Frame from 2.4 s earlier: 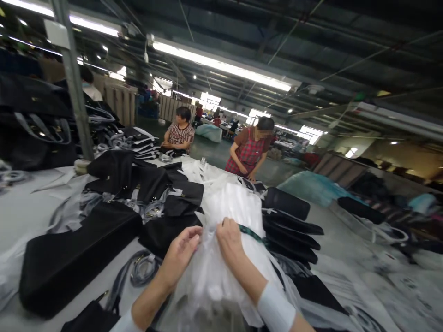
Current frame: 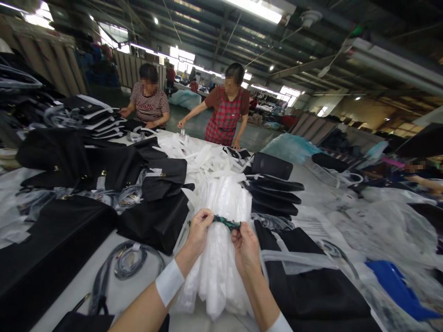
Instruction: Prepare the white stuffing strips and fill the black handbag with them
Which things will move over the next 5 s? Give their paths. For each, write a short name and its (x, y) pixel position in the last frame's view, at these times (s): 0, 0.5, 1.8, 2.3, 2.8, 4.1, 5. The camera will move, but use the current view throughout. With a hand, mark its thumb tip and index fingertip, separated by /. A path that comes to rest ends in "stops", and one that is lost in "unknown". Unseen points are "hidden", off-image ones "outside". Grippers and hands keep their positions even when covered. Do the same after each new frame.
bundle of white foam strips with green tie: (222, 236) (223, 242) (221, 249) (218, 252) (216, 256) (212, 260) (213, 263)
left hand: (213, 214)/(212, 219) (219, 235)/(223, 227) (223, 229)/(217, 234) (216, 224)/(209, 232) (212, 236)/(210, 237) (208, 235)/(205, 245) (206, 235)/(206, 243)
right hand: (243, 221)/(239, 227) (246, 227)/(245, 231) (232, 226)/(230, 232) (220, 240)/(229, 246) (229, 233)/(233, 246) (222, 252)/(223, 249) (222, 247)/(229, 260)

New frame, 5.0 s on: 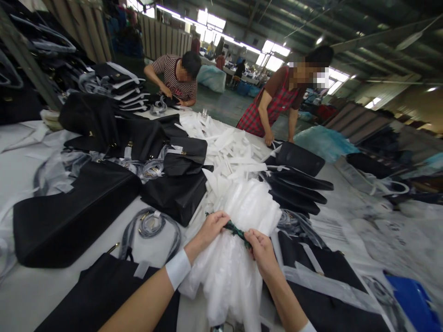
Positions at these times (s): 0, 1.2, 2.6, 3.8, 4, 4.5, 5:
bundle of white foam strips with green tie: (234, 243) (236, 244) (239, 258) (232, 229) (231, 225) (240, 236) (241, 210)
left hand: (229, 217)/(227, 224) (226, 212)/(223, 222) (233, 253)/(241, 230) unknown
right hand: (244, 231)/(250, 244) (247, 232)/(247, 243) (257, 225)/(274, 208) (355, 130)/(376, 131) unknown

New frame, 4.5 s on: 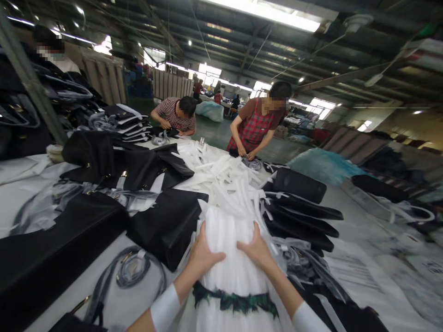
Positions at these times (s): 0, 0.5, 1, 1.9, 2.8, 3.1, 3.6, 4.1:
bundle of white foam strips with green tie: (230, 286) (228, 251) (229, 250) (229, 231) (228, 223) (231, 218) (224, 209) (230, 207)
left hand: (223, 254)/(207, 220) (245, 180)/(232, 153) (223, 275)/(222, 236) (229, 224)/(219, 225) (216, 219)/(215, 220) (223, 227)/(224, 214) (207, 205)/(209, 199) (213, 211)/(207, 200)
right hand: (235, 244)/(250, 225) (251, 213)/(259, 210) (252, 220)/(261, 223) (223, 278)/(220, 242) (234, 248)/(240, 220) (240, 238)/(247, 220) (235, 202)/(240, 192) unknown

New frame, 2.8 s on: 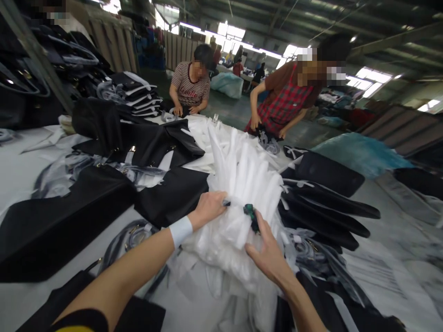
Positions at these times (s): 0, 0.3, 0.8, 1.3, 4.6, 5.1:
bundle of white foam strips with green tie: (239, 210) (244, 206) (234, 195) (242, 194) (252, 178) (252, 178)
left hand: (225, 205)/(224, 206) (233, 215)/(235, 201) (216, 189)/(220, 182) (222, 196)/(216, 183) unknown
right hand: (243, 239)/(254, 210) (252, 229)/(261, 210) (249, 188)/(256, 178) unknown

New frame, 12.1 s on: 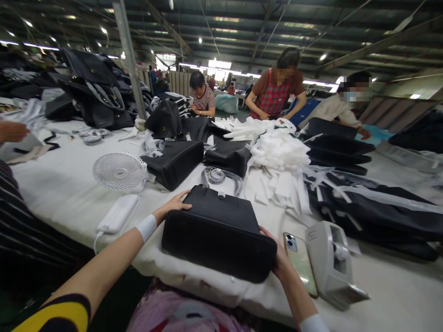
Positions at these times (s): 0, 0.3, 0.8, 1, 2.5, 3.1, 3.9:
left hand: (194, 203)/(190, 190) (171, 219)/(182, 200) (188, 211)/(183, 216) (188, 211)/(183, 216) (219, 219)/(223, 212) (215, 228)/(218, 215) (213, 228)/(216, 215)
right hand: (261, 230)/(257, 224) (277, 254)/(268, 235) (250, 228)/(257, 232) (251, 228)/(257, 231) (221, 222)/(220, 211) (235, 224)/(236, 215) (233, 225)/(234, 216)

